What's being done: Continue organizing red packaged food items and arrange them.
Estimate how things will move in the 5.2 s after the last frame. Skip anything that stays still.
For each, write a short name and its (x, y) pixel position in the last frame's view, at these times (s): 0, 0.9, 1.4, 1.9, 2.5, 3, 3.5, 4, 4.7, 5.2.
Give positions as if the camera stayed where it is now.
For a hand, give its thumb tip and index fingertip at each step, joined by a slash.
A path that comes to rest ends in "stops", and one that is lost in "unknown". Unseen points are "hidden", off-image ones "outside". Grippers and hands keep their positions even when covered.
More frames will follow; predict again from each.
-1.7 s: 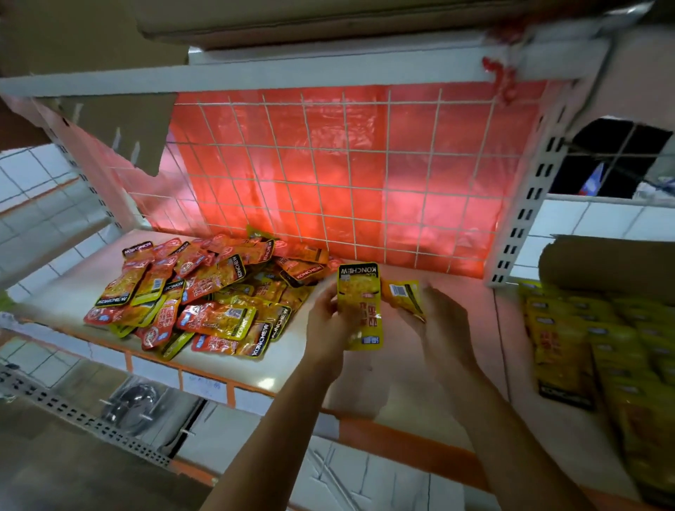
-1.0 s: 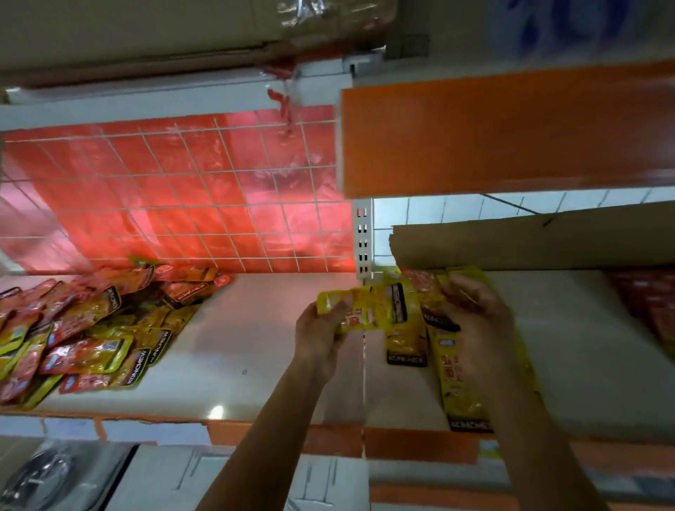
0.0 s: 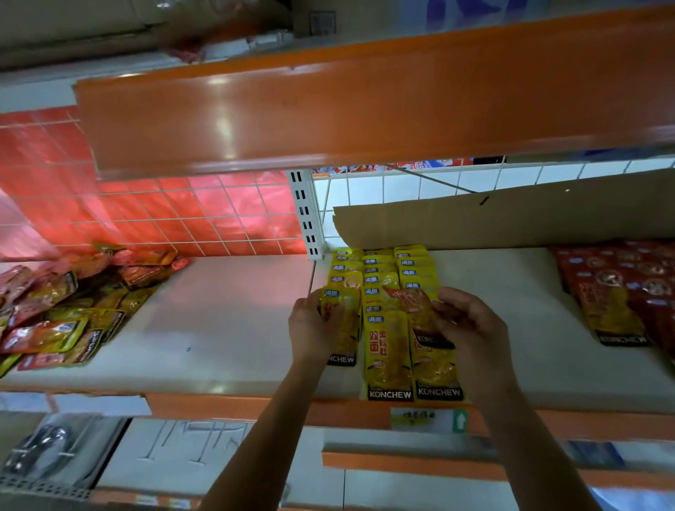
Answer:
red snack packet: (420, 317) (428, 306) (573, 323) (626, 333) (626, 328) stops
yellow snack packet: (55, 335) (55, 335) (55, 335) (55, 335) (55, 335) (55, 335) (55, 335) (55, 335) (78, 327) (119, 313)
red snack packet: (28, 339) (28, 339) (28, 339) (28, 339) (28, 339) (28, 339) (28, 339) (28, 339) (83, 314) (101, 283)
left hand: (337, 304)/(335, 296) (408, 278)/(406, 310) (560, 311)/(575, 315) (612, 321)/(597, 313) (615, 311)/(585, 305) (501, 300)/(486, 284) (284, 288)/(271, 269) (132, 306)/(116, 299) (65, 337)/(68, 326) (118, 287)/(120, 281)
right hand: (432, 323)/(436, 292) (444, 319)/(449, 286) (609, 311)/(595, 297) outside/(664, 312) (673, 320)/(653, 309) (522, 313)/(510, 289) (296, 303)/(293, 275) (147, 316)/(136, 315) (92, 329)/(102, 324) (128, 301)/(117, 288)

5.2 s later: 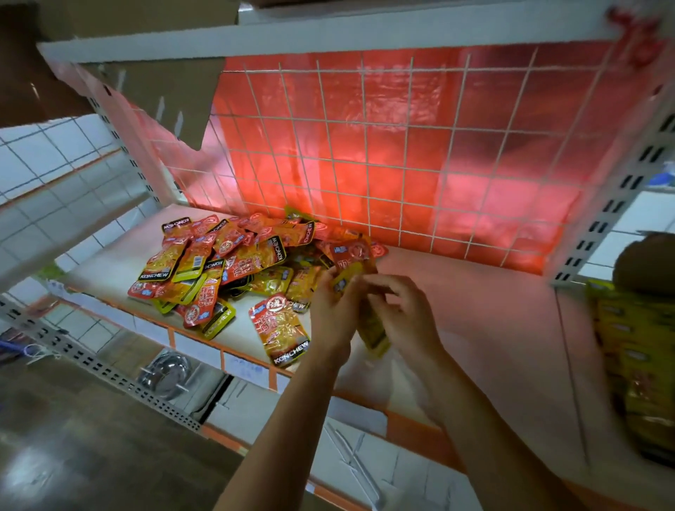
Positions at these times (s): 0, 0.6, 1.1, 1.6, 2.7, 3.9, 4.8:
yellow snack packet: (361, 306) (531, 337) outside outside (669, 446) stops
red snack packet: (355, 269) (585, 301) outside outside outside outside outside
left hand: (363, 275)/(354, 266) (539, 338)/(522, 312) outside outside/(641, 381) outside outside outside
right hand: (367, 292)/(363, 276) (557, 316)/(558, 312) outside outside outside outside outside

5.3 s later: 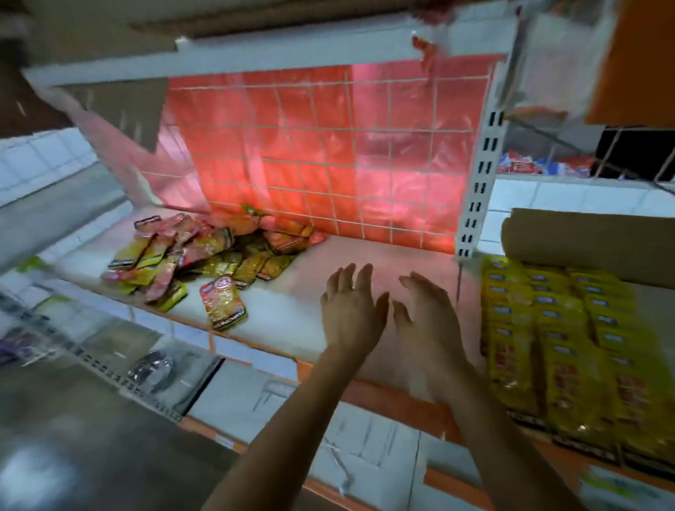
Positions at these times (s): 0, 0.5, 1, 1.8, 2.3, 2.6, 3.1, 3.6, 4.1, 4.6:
red snack packet: (223, 302) (223, 302) (227, 286) (259, 264) (370, 258) (466, 269) outside outside outside outside
red snack packet: hidden hidden (266, 236) (291, 245) (403, 266) (512, 286) outside outside outside outside
left hand: (384, 290)/(365, 261) (256, 280)/(240, 275) (244, 288)/(225, 277) (255, 267)/(242, 244) (363, 260)/(368, 248) (459, 265)/(462, 256) outside outside outside outside
right hand: (396, 299)/(401, 271) (300, 268)/(299, 255) (275, 235)/(285, 220) (300, 238)/(302, 241) (409, 262)/(406, 259) (499, 286)/(501, 266) outside outside outside outside

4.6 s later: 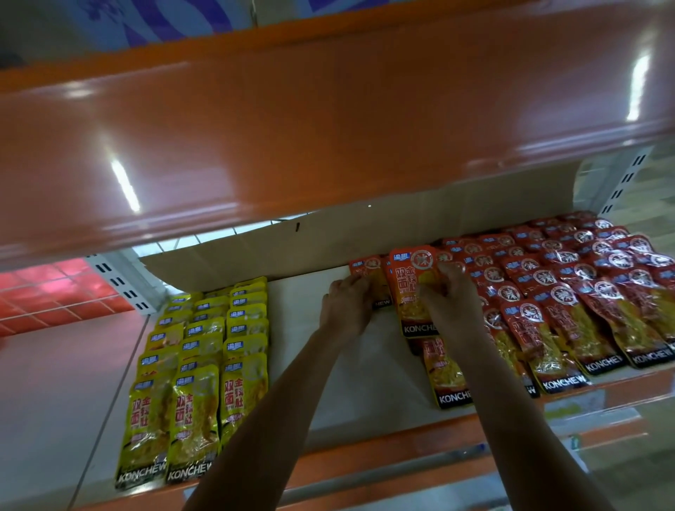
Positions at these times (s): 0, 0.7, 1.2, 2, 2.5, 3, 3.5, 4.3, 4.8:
red snack packet: (416, 292) (370, 292) (370, 294) (366, 283) (367, 296) stops
red snack packet: outside outside outside outside outside outside outside outside (46, 390)
left hand: (369, 292)/(370, 280) (362, 288)/(345, 268) (354, 287)/(351, 276) (344, 292)/(345, 273) (197, 327)/(194, 301) outside outside outside outside
right hand: (419, 285)/(430, 258) (406, 285)/(412, 261) (382, 289)/(377, 267) (350, 304)/(348, 285) (204, 330)/(201, 298) outside outside outside (9, 400)/(46, 357)

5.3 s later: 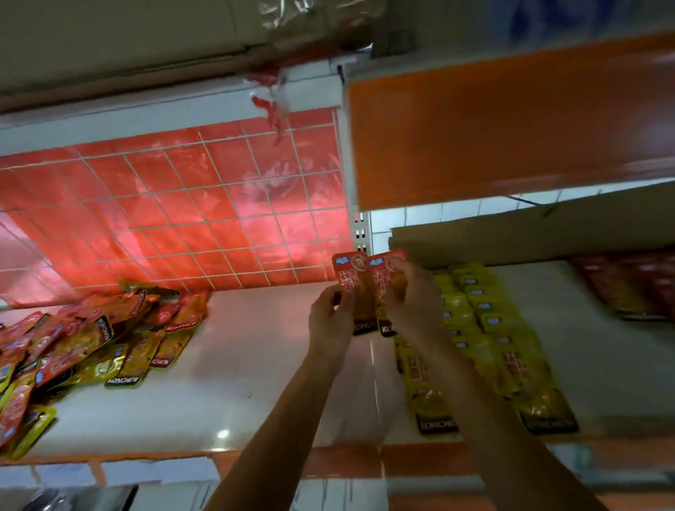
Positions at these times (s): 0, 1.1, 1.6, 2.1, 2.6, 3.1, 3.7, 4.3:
red snack packet: (354, 293) (635, 303) (630, 307) (628, 307) (640, 287) hidden hidden hidden
red snack packet: (389, 293) outside outside outside (653, 314) (659, 327) (655, 328) (661, 327)
left hand: (348, 287)/(356, 288) (632, 297)/(604, 280) (628, 299)/(597, 283) (629, 296)/(600, 283) (636, 296)/(613, 276) (648, 308)/(614, 293) (651, 308)/(606, 295) (552, 297)/(541, 278)
right hand: (385, 287)/(395, 257) outside outside outside outside outside outside (572, 305)/(554, 280)

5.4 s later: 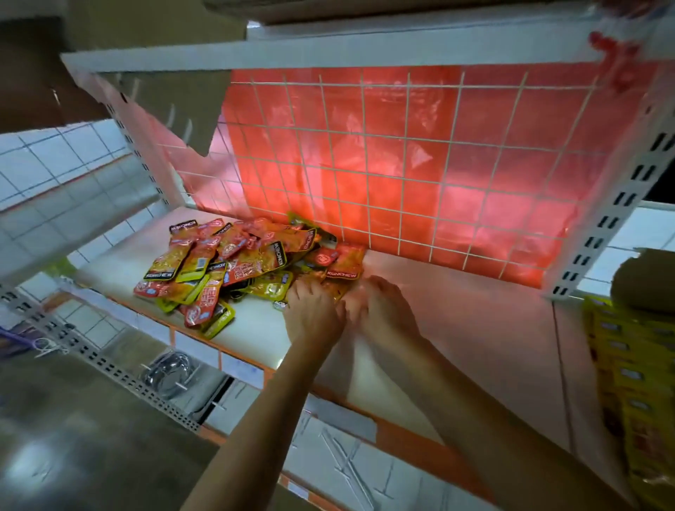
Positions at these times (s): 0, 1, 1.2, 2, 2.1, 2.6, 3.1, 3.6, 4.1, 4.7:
yellow snack packet: (295, 290) (337, 269) (370, 282) (663, 426) (666, 421) (629, 376) (584, 338) (586, 330) (582, 338) (582, 338)
red snack packet: (347, 262) (384, 287) (406, 301) outside outside outside outside outside outside outside
orange-backed snack packet: (334, 289) (359, 285) (334, 286) stops
left hand: (342, 298)/(315, 282) (347, 292)/(330, 262) (365, 291)/(358, 265) (615, 400)/(582, 361) (613, 391)/(589, 365) (599, 360)/(572, 331) (578, 327)/(556, 320) (580, 320)/(557, 309) outside outside
right hand: (362, 304)/(359, 281) (383, 299)/(399, 269) (405, 308)/(429, 280) outside outside outside outside outside outside outside

